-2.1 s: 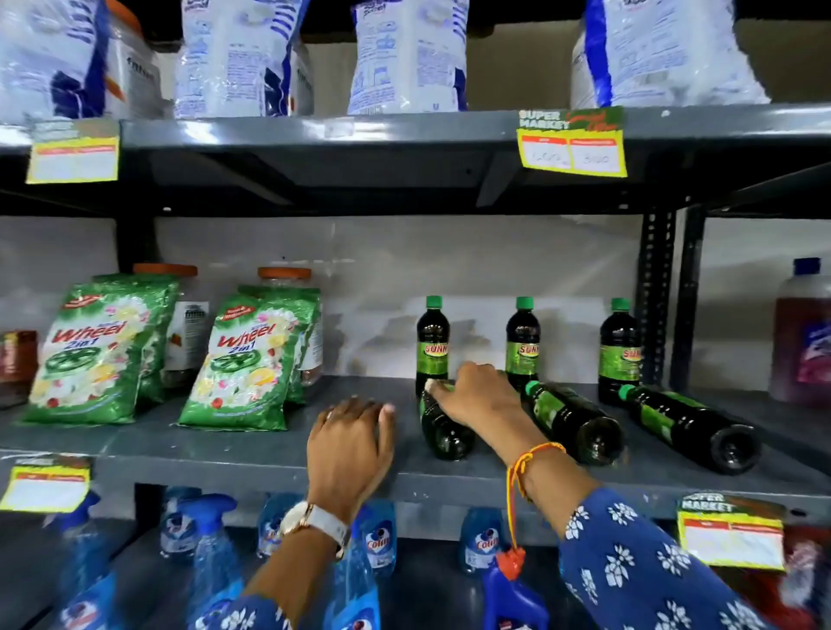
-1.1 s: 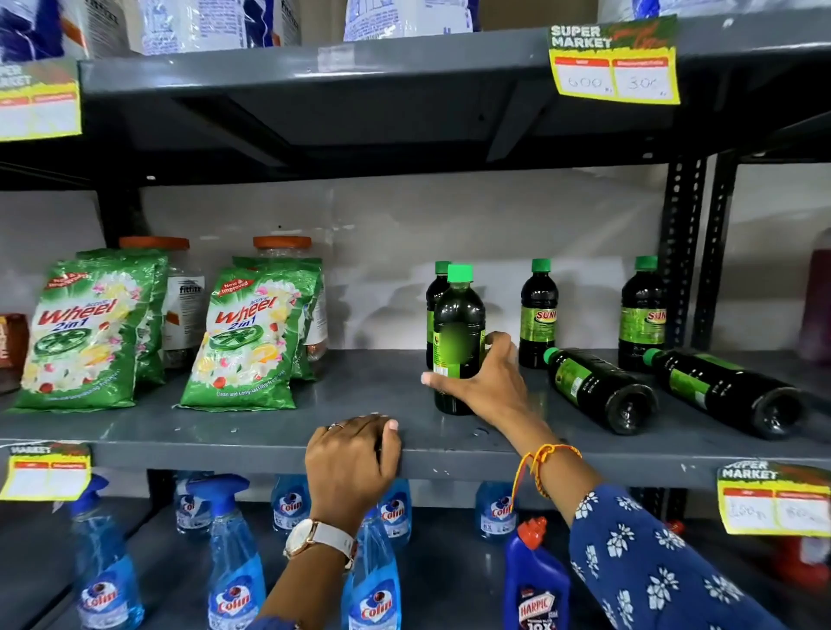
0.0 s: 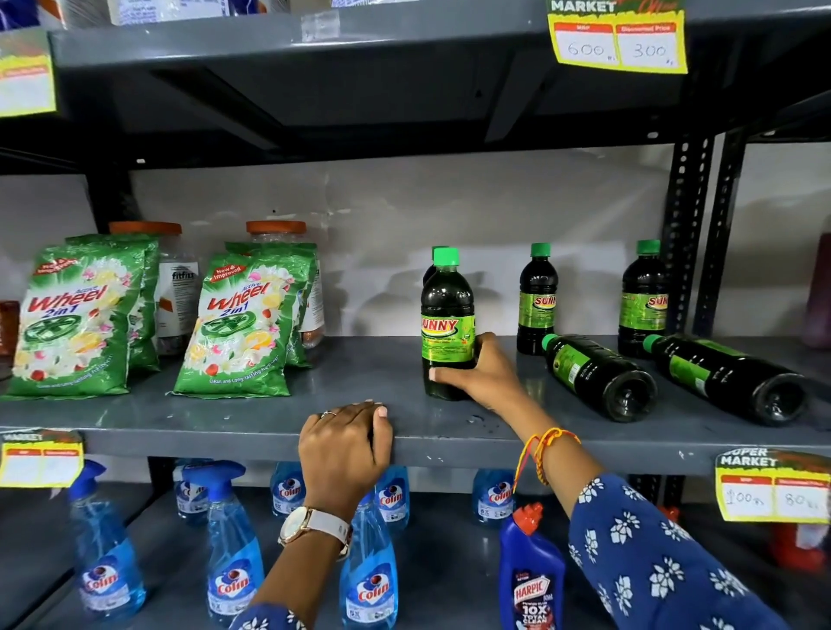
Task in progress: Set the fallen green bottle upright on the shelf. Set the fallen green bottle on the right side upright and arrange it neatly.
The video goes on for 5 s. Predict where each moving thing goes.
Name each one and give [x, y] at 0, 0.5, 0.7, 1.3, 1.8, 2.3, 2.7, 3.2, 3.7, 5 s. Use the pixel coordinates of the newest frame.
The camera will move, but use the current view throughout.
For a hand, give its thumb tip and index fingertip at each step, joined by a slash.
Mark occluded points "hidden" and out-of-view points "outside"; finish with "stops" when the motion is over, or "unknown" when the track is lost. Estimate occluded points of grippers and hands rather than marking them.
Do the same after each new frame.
dark Sunny bottle with green cap: [448, 327] [448, 326] [450, 331] [451, 343] stops
dark Sunny bottle with green cap: [599, 375] [599, 375] [599, 375] [599, 375] [578, 362] [581, 323] [586, 328] [578, 325] [576, 326] [599, 344]
left hand: [377, 409]/[378, 420] [378, 409]/[378, 420] [376, 408]/[376, 425] [372, 407]/[373, 434] [554, 437]/[546, 439] [563, 417]/[555, 435] [560, 418]/[556, 430] [560, 418]/[552, 426] [560, 419]/[552, 424] [559, 419]/[552, 431]
right hand: [427, 375]/[457, 349] [423, 378]/[444, 351] [431, 382]/[447, 353] [434, 404]/[450, 368] [549, 372]/[599, 352] [560, 345]/[600, 333] [554, 362]/[603, 333] [568, 358]/[603, 332] [564, 359]/[593, 339] [599, 387]/[602, 367]

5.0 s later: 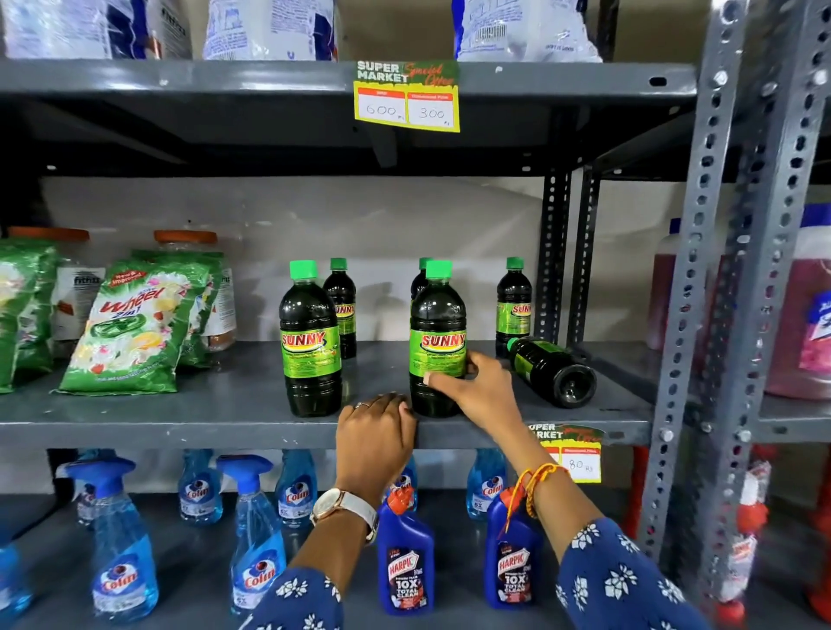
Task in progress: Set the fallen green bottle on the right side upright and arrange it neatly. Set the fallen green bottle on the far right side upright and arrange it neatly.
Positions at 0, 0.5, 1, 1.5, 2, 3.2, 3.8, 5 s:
dark Sunny bottle with green cap: [552, 370] [552, 370] [543, 365] [553, 328] [543, 328] [535, 329] [543, 332] [559, 340]
left hand: [399, 404]/[400, 416] [391, 401]/[386, 390] [526, 392]/[510, 425] [517, 397]/[512, 428] [517, 393]/[508, 429] [519, 395]/[510, 415] [516, 402]/[505, 427] [519, 390]/[508, 374]
right hand: [427, 376]/[438, 360] [439, 359]/[467, 346] [525, 361]/[547, 346] [518, 349]/[547, 325] [524, 366]/[559, 329] [526, 361]/[541, 333] [530, 362]/[539, 339] [546, 373]/[559, 349]

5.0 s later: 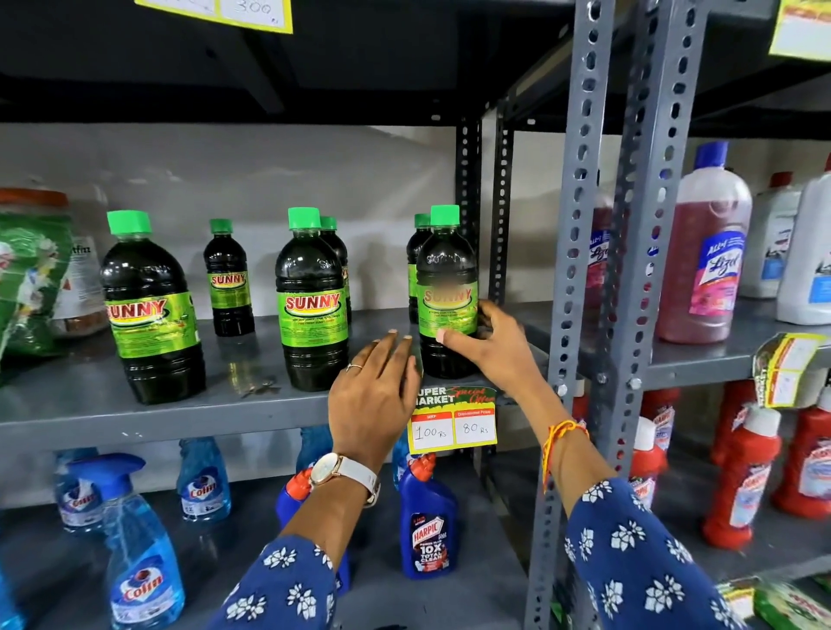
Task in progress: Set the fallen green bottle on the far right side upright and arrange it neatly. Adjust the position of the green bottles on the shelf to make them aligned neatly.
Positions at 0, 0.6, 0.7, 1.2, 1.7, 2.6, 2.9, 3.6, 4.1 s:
left hand: [407, 354]/[400, 337] [408, 354]/[401, 340] [406, 352]/[402, 338] [275, 356]/[280, 322] [185, 351]/[116, 308] [180, 348]/[143, 328] [167, 348]/[84, 308] [359, 348]/[274, 286] [355, 344]/[287, 298]
right hand: [435, 333]/[451, 306] [436, 335]/[450, 310] [436, 336]/[448, 308] [342, 330]/[379, 293] [280, 369]/[302, 330] [279, 368]/[316, 330] [300, 352]/[374, 287] [427, 359]/[434, 328] [427, 355]/[436, 323]

